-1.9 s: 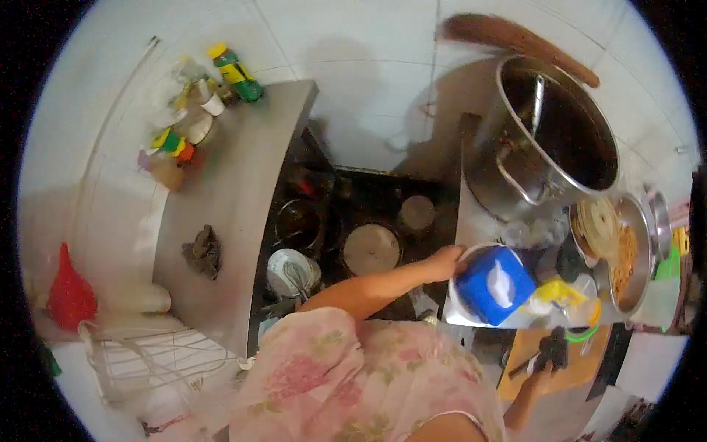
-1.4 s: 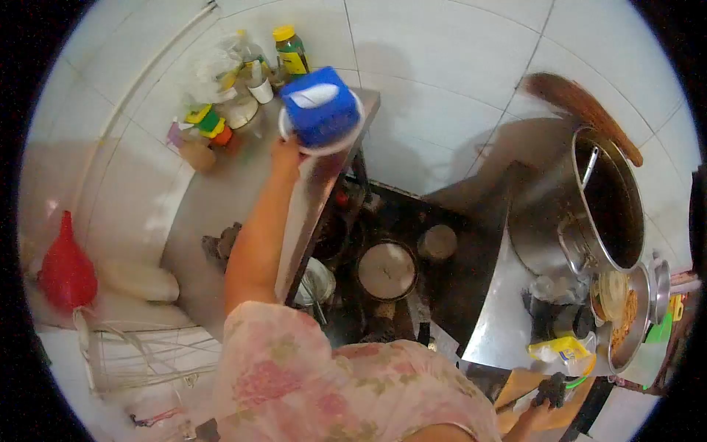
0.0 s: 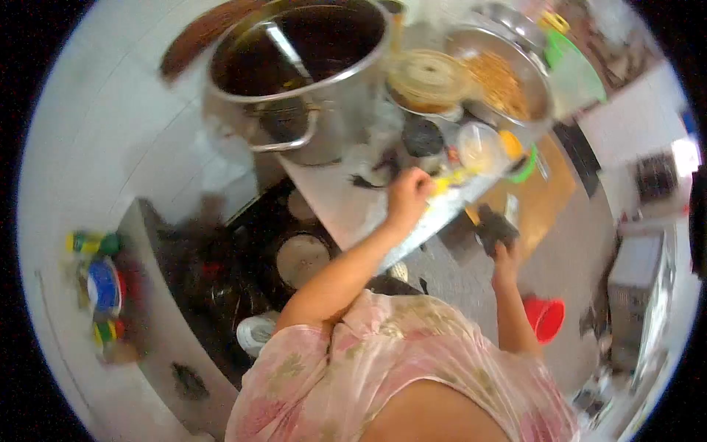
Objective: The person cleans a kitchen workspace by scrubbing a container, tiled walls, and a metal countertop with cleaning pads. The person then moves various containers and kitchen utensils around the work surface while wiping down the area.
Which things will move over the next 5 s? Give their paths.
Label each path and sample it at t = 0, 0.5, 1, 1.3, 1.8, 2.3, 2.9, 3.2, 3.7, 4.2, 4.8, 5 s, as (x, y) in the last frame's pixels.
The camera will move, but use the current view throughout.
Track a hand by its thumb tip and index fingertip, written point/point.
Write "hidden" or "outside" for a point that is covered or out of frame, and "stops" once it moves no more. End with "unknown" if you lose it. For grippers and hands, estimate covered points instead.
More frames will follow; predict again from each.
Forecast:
yellow baking soda bag: (450, 181) (209, 261) (100, 256) (93, 306) (114, 342) (111, 337) stops
steel wool scrubber: (496, 229) (497, 205) hidden hidden hidden (477, 208) (438, 194) (428, 200) stops
black and steel electric grinder: (420, 146) (420, 146) (420, 146) (420, 146) (420, 146) (420, 146) (420, 146) (417, 151) (293, 215) (135, 360) (137, 370) (136, 375)
left hand: (429, 185)/(424, 184) (181, 277)/(178, 275) (87, 271)/(87, 270) (81, 324)/(83, 326) (109, 359)/(111, 361) (114, 329)/(111, 332) (390, 204)/(367, 164) (427, 184)/(390, 144) (329, 237)/(304, 206) (139, 357)/(138, 366) (134, 358)/(130, 370) (126, 356)/(122, 365)
right hand: (497, 244)/(501, 230) (504, 213)/(505, 203) (453, 184)/(458, 172) (426, 175)/(433, 162) (421, 176)/(427, 163) (483, 220)/(488, 208) (443, 202)/(461, 178) (429, 153)/(435, 131) (311, 276)/(288, 207) (259, 274)/(243, 244) (314, 253)/(303, 223) (345, 223)/(343, 191)

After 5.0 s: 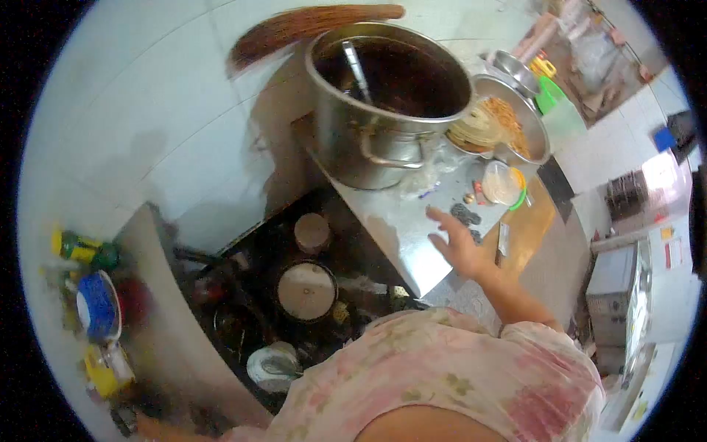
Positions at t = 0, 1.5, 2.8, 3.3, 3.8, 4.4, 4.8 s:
yellowish round chopper lid: (477, 126) (525, 126) outside outside stops
steel chopper bowl: (466, 144) (504, 148) (164, 425) outside stops
left hand: (122, 393)/(116, 404) (516, 156)/(517, 150) outside outside (213, 409)/(196, 407) (207, 383)/(188, 379) (359, 287)/(343, 272)
right hand: (433, 237)/(434, 208) (504, 164)/(494, 162) (176, 431)/(180, 432) outside (296, 327)/(289, 324) (518, 199)/(514, 200) (511, 201)/(508, 195)

